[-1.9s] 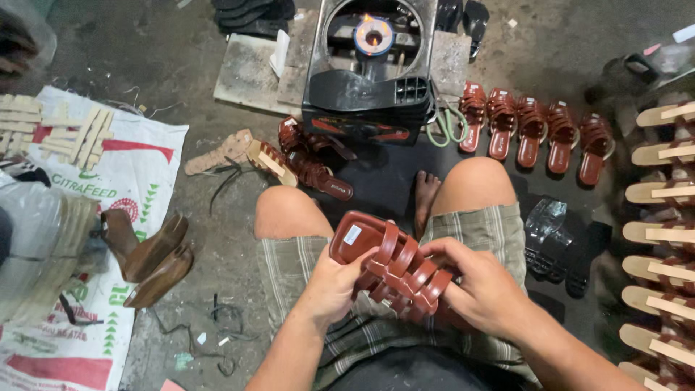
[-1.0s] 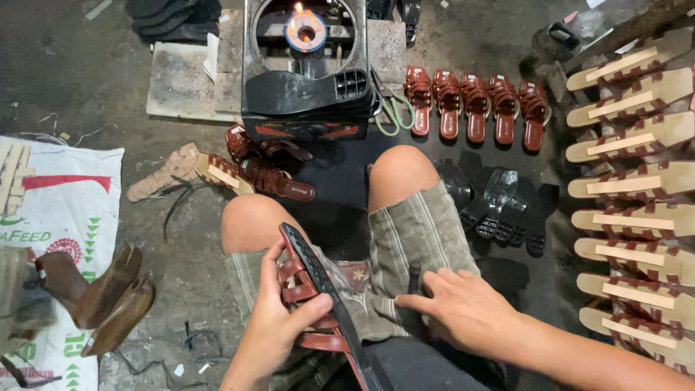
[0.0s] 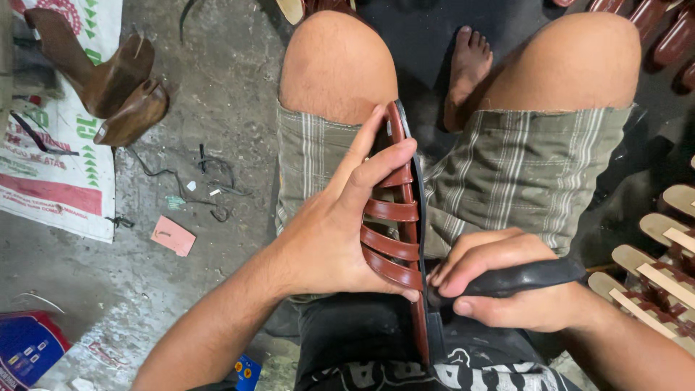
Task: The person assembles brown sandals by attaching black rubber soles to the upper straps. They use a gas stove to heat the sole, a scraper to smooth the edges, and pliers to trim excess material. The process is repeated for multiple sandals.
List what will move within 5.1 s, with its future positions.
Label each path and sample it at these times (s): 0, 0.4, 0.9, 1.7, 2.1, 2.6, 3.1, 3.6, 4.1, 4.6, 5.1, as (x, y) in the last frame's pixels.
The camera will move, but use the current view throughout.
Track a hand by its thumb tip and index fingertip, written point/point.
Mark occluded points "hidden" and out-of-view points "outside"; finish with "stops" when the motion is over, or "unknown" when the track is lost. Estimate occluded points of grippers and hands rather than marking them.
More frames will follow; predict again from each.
brown strappy sandal with black sole: (404, 231) (407, 223) (409, 226) (394, 227) (395, 236) (397, 240) (397, 236) (399, 239) (424, 212) (448, 242) (443, 261)
black-handled hammer: (505, 279) (512, 277) (509, 252) (504, 238) (511, 238) (512, 236) (514, 200) (515, 188) (563, 194) (600, 248) (613, 279)
left hand: (413, 303)/(408, 141) (414, 290)/(413, 139) (409, 276)/(411, 145) (397, 253)/(354, 109) (401, 264)/(375, 113) (405, 240)/(383, 109) (399, 218)/(377, 96) (398, 207)/(390, 114) (421, 203)/(416, 90) (453, 233)/(467, 161) (461, 247)/(466, 195)
right hand: (460, 306)/(449, 293) (460, 303)/(453, 292) (456, 285)/(451, 274) (452, 261)/(449, 247) (448, 263)/(443, 250) (445, 242)/(446, 230) (448, 230)/(445, 215) (449, 221)/(445, 203) (488, 217)/(486, 194) (513, 259)/(514, 249) (516, 274)/(518, 265)

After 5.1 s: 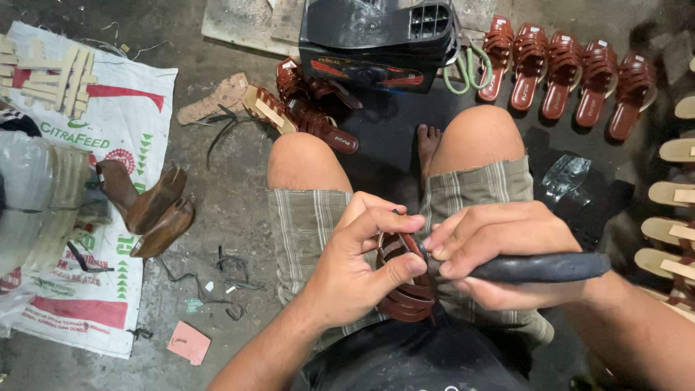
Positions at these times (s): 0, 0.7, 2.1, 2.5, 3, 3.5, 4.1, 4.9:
brown strappy sandal with black sole: (408, 278) (424, 268) (432, 274) (401, 254) (407, 258) (414, 256) (420, 261) (431, 245)
black-handled hammer: (521, 268) (572, 300) (516, 320) (506, 331) (509, 318) (512, 313) (517, 313) (534, 300)
left hand: (419, 265)/(417, 227) (444, 304)/(456, 211) (466, 308)/(418, 209) (408, 305)/(373, 207) (433, 330)/(409, 227) (430, 333)/(415, 239) (434, 327)/(425, 246) (442, 323)/(454, 256)
right hand: (460, 279)/(454, 268) (510, 322)/(502, 307) (467, 325)/(468, 284) (456, 350)/(453, 304) (463, 332)/(462, 321) (476, 337)/(470, 324) (475, 333)/(473, 321) (490, 329)/(483, 319)

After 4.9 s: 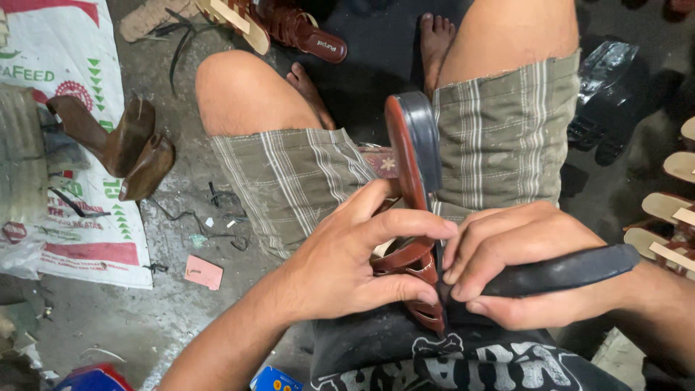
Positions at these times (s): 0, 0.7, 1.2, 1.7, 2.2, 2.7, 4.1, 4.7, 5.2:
brown strappy sandal with black sole: (415, 212) (408, 224) (410, 253) (414, 248) (409, 254) (421, 262) (425, 171) (558, 108) (491, 24)
black-handled hammer: (543, 276) (534, 256) (534, 278) (537, 263) (541, 257) (554, 272) (486, 241) stops
left hand: (427, 304)/(444, 228) (412, 284)/(384, 137) (416, 298)/(409, 178) (417, 282)/(415, 171) (406, 271)/(409, 176) (427, 288)/(433, 209) (410, 178)/(410, 151) (532, 192)/(566, 120) (497, 159)/(515, 141)
right hand: (485, 308)/(477, 298) (487, 290)/(481, 279) (483, 315)/(479, 302) (484, 295)/(480, 281) (486, 282)/(483, 269) (491, 302)/(493, 291) (522, 133)/(498, 155) (613, 127)/(601, 84) (487, 30)/(513, 14)

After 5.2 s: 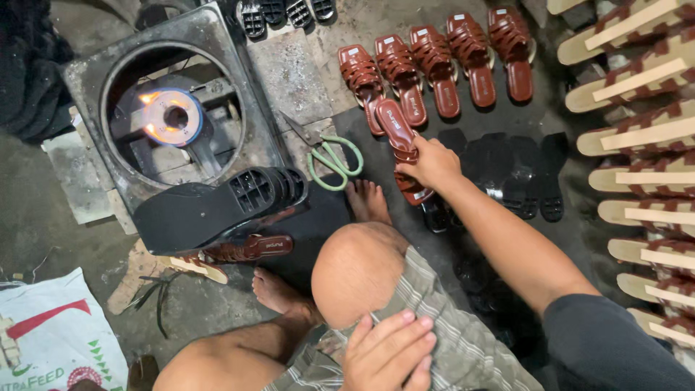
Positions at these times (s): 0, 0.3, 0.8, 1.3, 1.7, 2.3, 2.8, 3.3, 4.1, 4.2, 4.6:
brown strappy sandal with black sole: (404, 152) (388, 126) (379, 111) (373, 198) stops
green-handled scissors: (324, 152) (324, 152) (324, 152) (342, 148) (360, 144) (360, 136) (364, 142) (493, 349) outside outside outside
black rubber sole: (208, 209) (208, 209) (208, 209) (216, 183) (89, 269) (137, 365) outside outside outside outside outside
left hand: (422, 354)/(427, 338) (415, 344)/(432, 336) (405, 348)/(417, 331) (283, 193)/(253, 137) (87, 345)/(37, 266) outside/(103, 356) outside outside outside outside outside
right hand: (398, 170)/(414, 149) (377, 139)/(395, 115) (364, 90)/(384, 60) (327, 146)/(310, 107) (376, 153)/(386, 142) (372, 157)/(382, 147) (365, 159)/(381, 151) outside/(441, 367) outside outside outside

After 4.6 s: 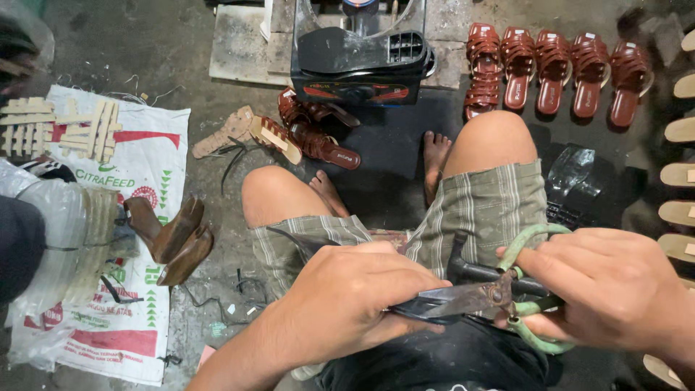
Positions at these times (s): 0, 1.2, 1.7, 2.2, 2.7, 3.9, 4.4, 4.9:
green-handled scissors: (502, 295) (532, 296) (496, 244) (493, 251) (494, 267) (502, 290) (505, 281) (510, 283)
black rubber sole: (418, 304) (336, 257) (394, 165) (391, 203) (370, 234) (375, 280) (361, 280) (380, 228)
left hand: (428, 335)/(439, 291) (414, 315)/(433, 280) (437, 276)/(418, 235) (329, 188)/(342, 167) (348, 216)/(348, 201) (427, 301)/(420, 277) (460, 321)/(445, 221) (375, 238)/(370, 205)
right hand: (528, 312)/(517, 255) (570, 325)/(573, 268) (464, 285)/(469, 238) (463, 277)/(469, 252) (485, 295)/(482, 246) (522, 321)/(523, 266) (485, 320)/(486, 278) (471, 315)/(470, 276)

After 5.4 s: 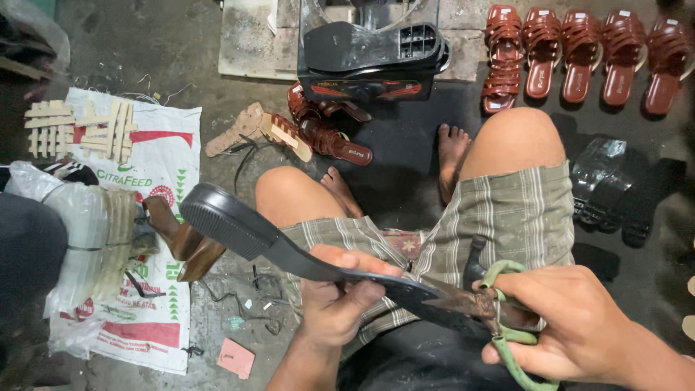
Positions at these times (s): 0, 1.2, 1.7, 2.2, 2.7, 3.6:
green-handled scissors: (491, 308) (498, 309) (522, 71) (455, 62) (441, 44) (441, 44)
black rubber sole: (320, 266) (326, 261) (424, 255) (447, 262) (371, 173) outside
left hand: (376, 287)/(352, 258) (406, 306)/(392, 276) (432, 288)/(437, 261) (441, 288)/(455, 256) (364, 183)/(377, 162) (349, 41)/(331, 10)
right hand: (493, 354)/(496, 286) (509, 351)/(501, 289) (519, 78)/(534, 76) (455, 81)/(463, 60) (434, 144)/(398, 80) (414, 4)/outside

